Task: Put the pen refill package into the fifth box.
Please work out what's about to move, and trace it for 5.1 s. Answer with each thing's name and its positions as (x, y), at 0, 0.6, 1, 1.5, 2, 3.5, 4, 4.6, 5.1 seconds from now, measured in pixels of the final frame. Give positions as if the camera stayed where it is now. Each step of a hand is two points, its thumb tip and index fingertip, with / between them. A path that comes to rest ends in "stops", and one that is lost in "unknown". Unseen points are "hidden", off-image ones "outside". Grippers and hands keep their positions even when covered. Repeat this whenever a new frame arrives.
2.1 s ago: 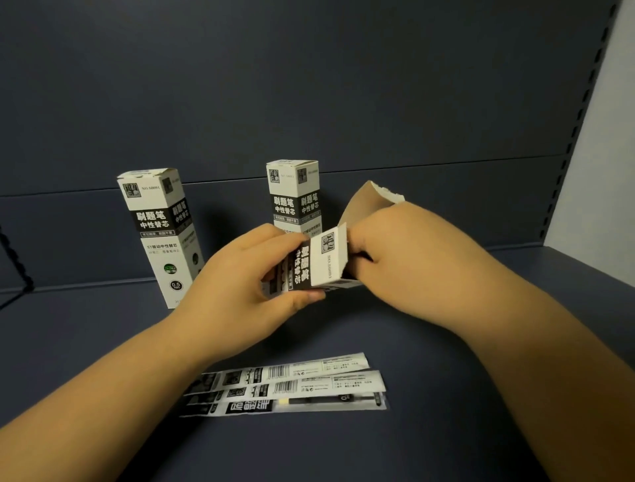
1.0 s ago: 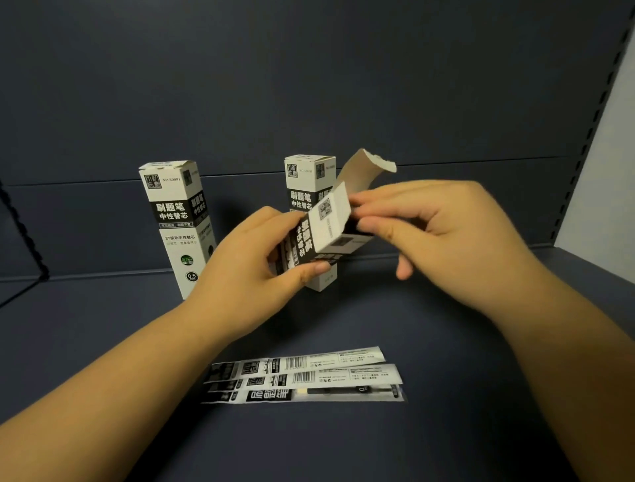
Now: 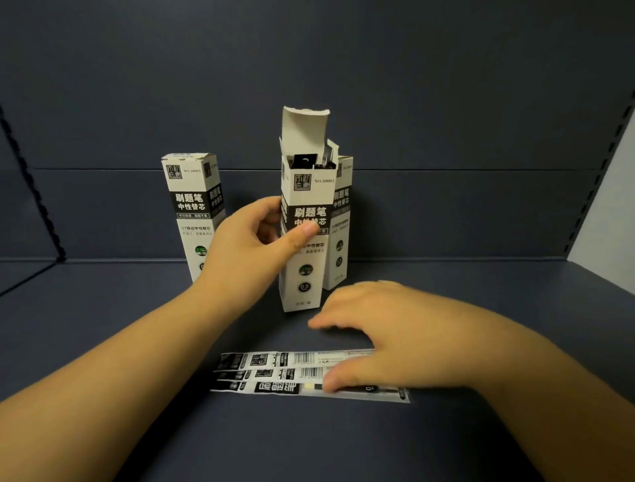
white and black pen refill box: (305, 237) (302, 236) (299, 232) (298, 236) (298, 236) (302, 236) (313, 234) (331, 241) (334, 256)
bunch of pen refill packets: (308, 375) (329, 338) (329, 278) (332, 349) (334, 342) (421, 213) (509, 161) (516, 164) (436, 193)
left hand: (314, 224)/(309, 197) (311, 223)/(309, 198) (306, 226)/(305, 203) (308, 222)/(303, 199) (307, 223)/(303, 199) (307, 227)/(306, 199) (330, 243)/(313, 203) (342, 261)/(328, 212) (361, 280)/(345, 227)
right hand: (320, 378)/(301, 316) (346, 323)/(344, 334) (352, 293)/(342, 300) (352, 354)/(338, 347) (365, 338)/(336, 345) (406, 207)/(382, 205) (469, 160)/(456, 151) (435, 178)/(438, 167) (389, 219)/(380, 207)

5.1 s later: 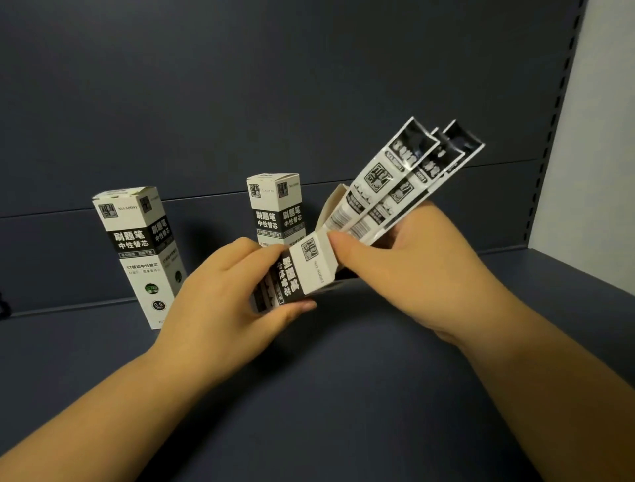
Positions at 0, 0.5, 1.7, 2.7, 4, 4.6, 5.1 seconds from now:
white and black pen refill box: (283, 280) (279, 271) (279, 273) (287, 285) (291, 293) (286, 299) (281, 304)
bunch of pen refill packets: (369, 207) (354, 213) (348, 226) hidden (281, 192) hidden hidden
left hand: (311, 303)/(293, 248) (308, 292)/(289, 244) (306, 293)/(288, 243) (314, 305)/(296, 252) (295, 281)/(258, 188) (245, 231)/(273, 201) (252, 202)/(262, 210)
right hand: (327, 238)/(318, 227) (323, 222)/(326, 240) (328, 236)/(317, 232) (323, 261)/(324, 282) (310, 220)/(305, 181) (292, 207)/(291, 191) (292, 189)/(287, 162)

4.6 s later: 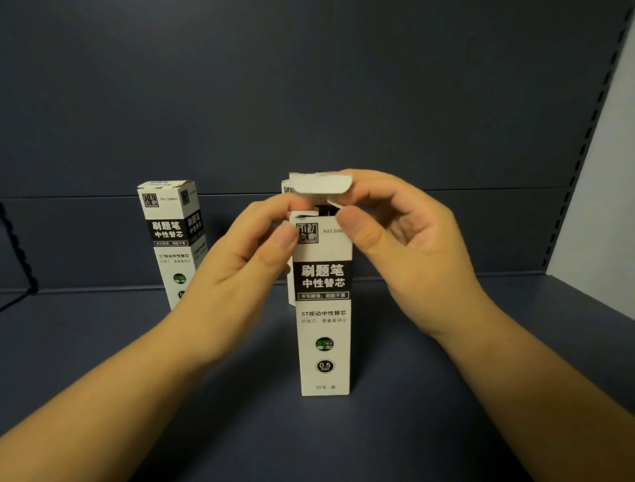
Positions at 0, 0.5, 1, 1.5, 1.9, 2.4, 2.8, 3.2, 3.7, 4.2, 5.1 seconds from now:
white and black pen refill box: (323, 300) (325, 305) (319, 308) (322, 306) (317, 305) (320, 304) (331, 286) (335, 286) (335, 283) (337, 276) (469, 243)
left hand: (292, 232)/(316, 206) (305, 205)/(315, 214) (298, 219)/(295, 217) (296, 211)/(305, 195) (292, 216)/(300, 210) (314, 252)/(305, 211) (330, 285)/(313, 231) (334, 306)/(325, 257) (332, 332)/(320, 291) (334, 363)/(329, 320) (323, 336)/(316, 331)
right hand: (339, 213)/(339, 198) (345, 197)/(342, 171) (337, 202)/(324, 189) (353, 191)/(327, 187) (337, 205)/(319, 198) (327, 235)/(325, 209) (339, 232)/(338, 199) (333, 279)/(344, 201) (335, 315)/(327, 262) (340, 320)/(330, 285) (474, 280)/(461, 255)

